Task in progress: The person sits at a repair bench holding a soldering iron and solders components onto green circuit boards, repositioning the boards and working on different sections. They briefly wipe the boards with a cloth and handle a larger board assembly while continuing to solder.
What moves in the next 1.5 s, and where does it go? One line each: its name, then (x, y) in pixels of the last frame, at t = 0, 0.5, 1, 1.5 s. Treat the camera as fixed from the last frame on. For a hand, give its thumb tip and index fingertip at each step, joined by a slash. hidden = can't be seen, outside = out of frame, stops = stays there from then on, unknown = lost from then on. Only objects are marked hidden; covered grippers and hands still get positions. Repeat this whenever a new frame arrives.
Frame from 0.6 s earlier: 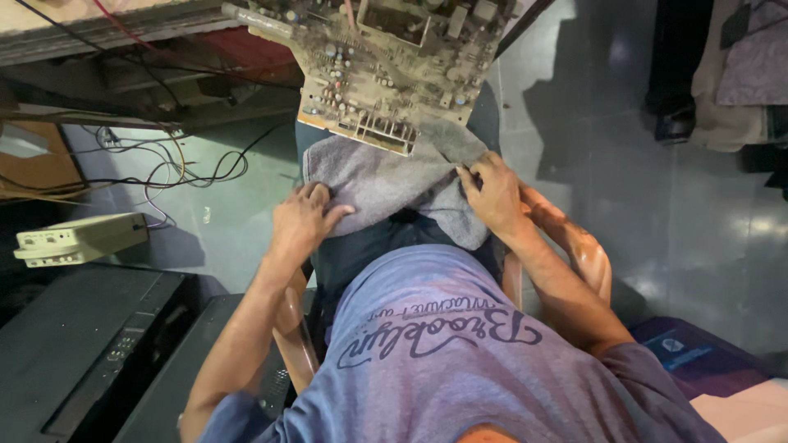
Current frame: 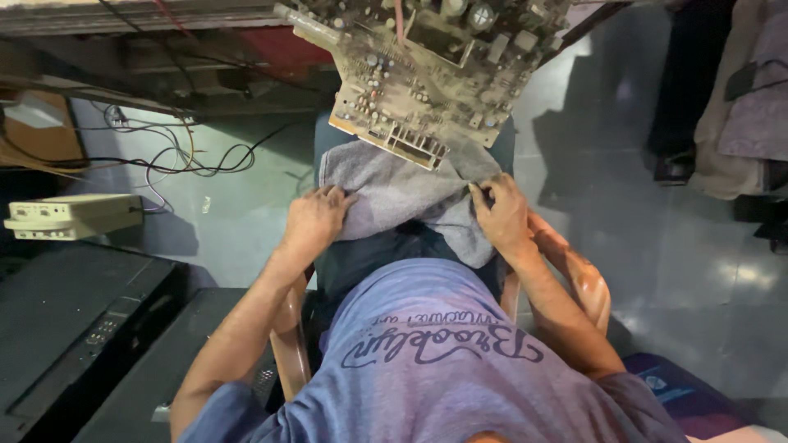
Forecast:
left hand: (349, 206)/(346, 204) (334, 211)/(334, 205) (341, 176)/(326, 183) (271, 25)/outside
right hand: (471, 188)/(482, 188) (472, 186)/(483, 188) (480, 184)/(490, 184) (475, 171)/(498, 164)

